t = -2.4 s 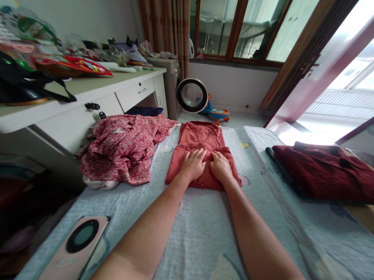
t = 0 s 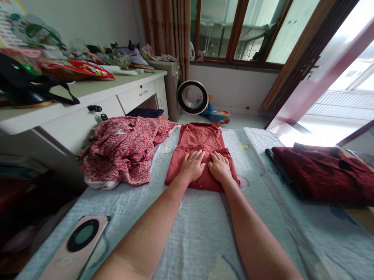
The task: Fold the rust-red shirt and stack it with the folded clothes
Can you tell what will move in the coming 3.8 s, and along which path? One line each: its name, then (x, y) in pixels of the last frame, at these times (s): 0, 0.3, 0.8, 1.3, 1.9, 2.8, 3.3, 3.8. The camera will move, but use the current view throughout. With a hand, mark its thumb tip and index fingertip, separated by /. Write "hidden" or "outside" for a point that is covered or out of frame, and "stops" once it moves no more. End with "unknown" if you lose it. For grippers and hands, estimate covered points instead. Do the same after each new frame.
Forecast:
rust-red button shirt: (202, 156) (202, 156) (202, 156) (202, 156) (202, 156) (202, 156) (203, 150) (203, 149)
right hand: (211, 161)/(210, 154) (211, 161)/(210, 154) (211, 161)/(210, 154) (211, 161)/(211, 154) (212, 161)/(214, 155) (222, 155)/(219, 154) (237, 156)/(232, 153) (224, 158)/(220, 153)

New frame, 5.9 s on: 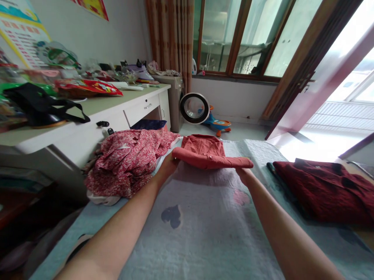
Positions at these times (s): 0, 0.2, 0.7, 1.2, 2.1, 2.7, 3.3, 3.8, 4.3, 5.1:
rust-red button shirt: (207, 154) (208, 148) (206, 141) (204, 146) (205, 146) (208, 158) (203, 211) (202, 216) stops
left hand: (183, 155)/(185, 150) (183, 146)/(185, 142) (184, 135)/(186, 137) (187, 144)/(187, 141) unknown

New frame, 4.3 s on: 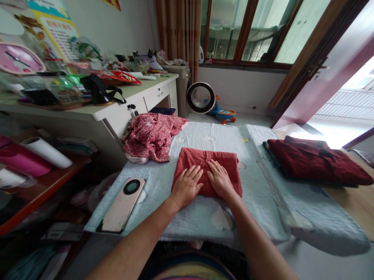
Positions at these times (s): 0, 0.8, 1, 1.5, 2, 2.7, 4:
left hand: (202, 184)/(204, 170) (195, 184)/(193, 186) (193, 186)/(192, 186) (202, 176)/(200, 177) (204, 174)/(210, 170) (201, 185)/(209, 176) (202, 160)/(204, 154)
right hand: (209, 171)/(207, 161) (204, 167)/(202, 160) (206, 165)/(202, 159) (210, 164)/(210, 167) (211, 162)/(210, 166) (211, 167)/(205, 166) (206, 152)/(208, 154)

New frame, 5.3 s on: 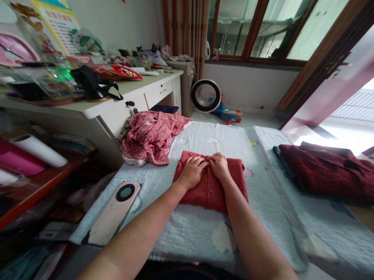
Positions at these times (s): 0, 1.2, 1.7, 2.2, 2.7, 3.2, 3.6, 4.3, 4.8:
left hand: (204, 168)/(209, 163) (203, 175)/(200, 161) (200, 174)/(194, 160) (217, 180)/(213, 165) (215, 179)/(212, 164) (215, 178)/(212, 164) (215, 179)/(212, 165) (194, 159)/(192, 151) (185, 151)/(187, 149)
right hand: (210, 159)/(206, 159) (207, 166)/(208, 158) (219, 164)/(223, 158) (223, 169)/(229, 161) (237, 168)/(240, 165) (240, 167)/(240, 164) (239, 167)/(238, 165) (240, 166)/(239, 163) (240, 165)/(240, 160)

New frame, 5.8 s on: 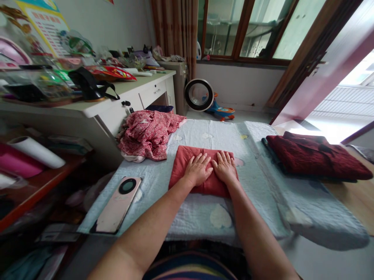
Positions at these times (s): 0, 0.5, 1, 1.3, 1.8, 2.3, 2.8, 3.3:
left hand: (212, 169)/(211, 158) (209, 167)/(209, 158) (194, 168)/(192, 157) (192, 164)/(190, 154) (206, 174)/(203, 161) (207, 180)/(200, 166) stops
right hand: (213, 161)/(218, 153) (214, 166)/(213, 157) (212, 168)/(211, 161) (212, 168)/(211, 161) (211, 168)/(205, 161) (204, 169)/(200, 157) (199, 160)/(199, 152) (199, 154)/(201, 148)

